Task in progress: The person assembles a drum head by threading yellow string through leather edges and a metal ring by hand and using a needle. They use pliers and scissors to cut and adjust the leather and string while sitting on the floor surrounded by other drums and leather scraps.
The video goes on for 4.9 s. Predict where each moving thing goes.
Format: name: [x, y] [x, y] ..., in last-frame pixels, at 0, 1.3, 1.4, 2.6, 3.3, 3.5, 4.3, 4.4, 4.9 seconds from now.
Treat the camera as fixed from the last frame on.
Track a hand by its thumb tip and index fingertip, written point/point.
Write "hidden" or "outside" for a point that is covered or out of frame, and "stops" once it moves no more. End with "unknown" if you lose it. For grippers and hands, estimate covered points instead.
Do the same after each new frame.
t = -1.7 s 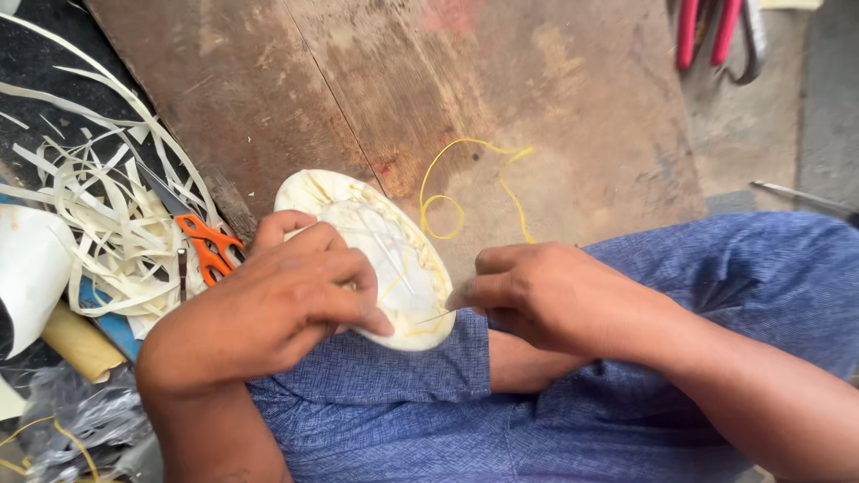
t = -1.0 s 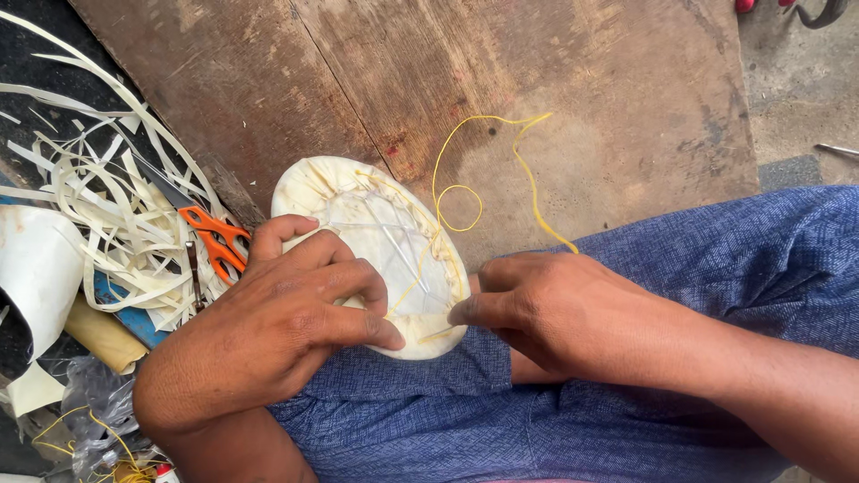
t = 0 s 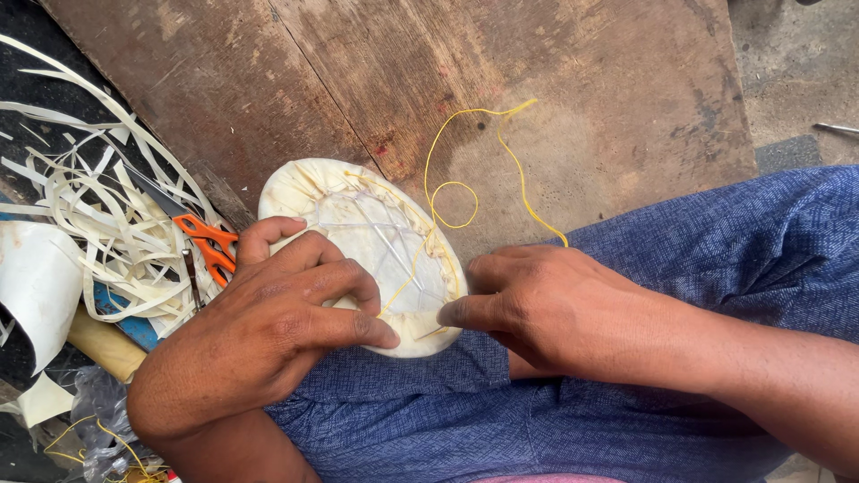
round leather drum head: [365, 255] [357, 259] [356, 260] [367, 196] [237, 142] [243, 131] [278, 110] [282, 107] [425, 161]
yellow string: [470, 141] [491, 280] [499, 277] [387, 98] [370, 112] [358, 267] [410, 96] [483, 101] [480, 219]
thin metal needle: [432, 331] hidden hidden [445, 237] [486, 162] hidden hidden hidden hidden
left hand: [337, 336]/[386, 341] [375, 219]/[377, 217] [374, 220]/[379, 219] [380, 202]/[378, 194] [157, 98]/[139, 104] [183, 98]/[156, 85] unknown
right hand: [506, 342]/[448, 316] [471, 221]/[454, 214] [473, 223]/[453, 218] [431, 196]/[427, 196] [533, 226]/[497, 187] [654, 248]/[572, 275] outside [692, 25]/outside [448, 193]/[464, 181]

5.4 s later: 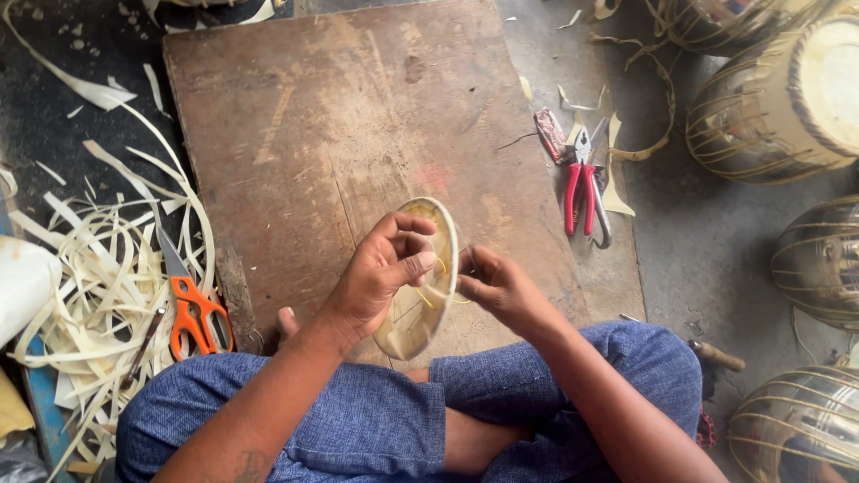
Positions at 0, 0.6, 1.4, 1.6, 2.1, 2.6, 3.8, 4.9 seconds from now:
round leather drum head: [419, 282] [411, 278] [407, 233] [404, 224] [370, 234] [378, 226] [363, 212] [377, 222]
yellow string: [435, 284] [419, 279] [436, 289] [466, 283] [527, 267] [469, 298] [468, 305] [397, 289]
thin metal needle: hidden hidden [468, 307] hidden hidden hidden [443, 231] [422, 253]
left hand: [433, 263]/[431, 238] [429, 251]/[424, 257] [386, 240]/[384, 223] [386, 201]/[387, 193] [433, 218]/[437, 218] [411, 263]/[403, 223] [396, 250]/[399, 235] [415, 260]/[412, 261]
right hand: [452, 282]/[452, 277] [456, 284]/[462, 278] [471, 326]/[466, 326] [481, 310]/[477, 310] [592, 239]/[600, 237] [436, 223]/[451, 221] [438, 255]/[436, 258] [444, 269]/[442, 269]

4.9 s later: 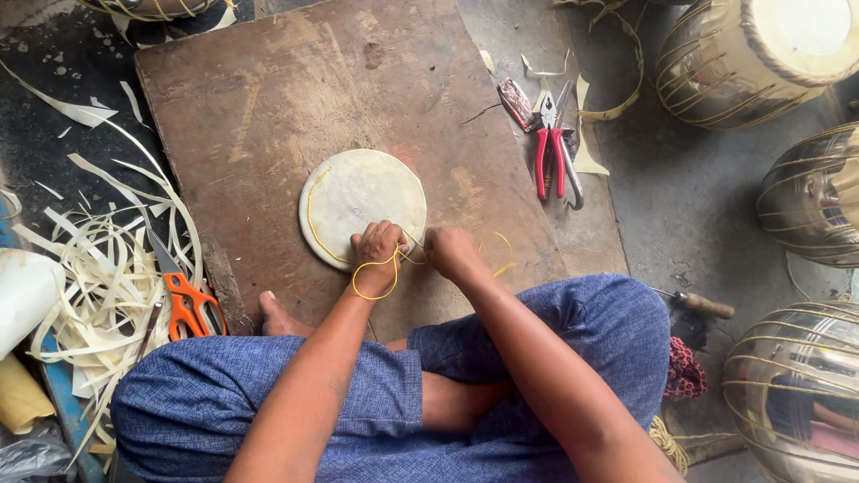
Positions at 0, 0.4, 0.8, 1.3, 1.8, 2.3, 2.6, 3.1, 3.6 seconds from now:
yellow string: [389, 275] [394, 275] [396, 268] [509, 204] [470, 268] [437, 254] [442, 268] [476, 268] [457, 270]
thin metal needle: [412, 239] [401, 223] hidden hidden hidden hidden [432, 258] [427, 229] hidden
left hand: [403, 244]/[400, 246] [402, 248]/[402, 250] [398, 253]/[400, 252] [405, 257]/[400, 253] [407, 260]/[403, 254] [410, 262]/[404, 259] [409, 262]/[404, 259] [411, 260]/[405, 257] [410, 250]/[409, 249]
right hand: [434, 253]/[434, 253] [424, 243]/[428, 236] [402, 205]/[409, 203] [628, 184]/[650, 184] [453, 231]/[455, 220] [436, 252]/[441, 241] [440, 260]/[439, 263] [443, 225]/[436, 231] [467, 245]/[459, 240]

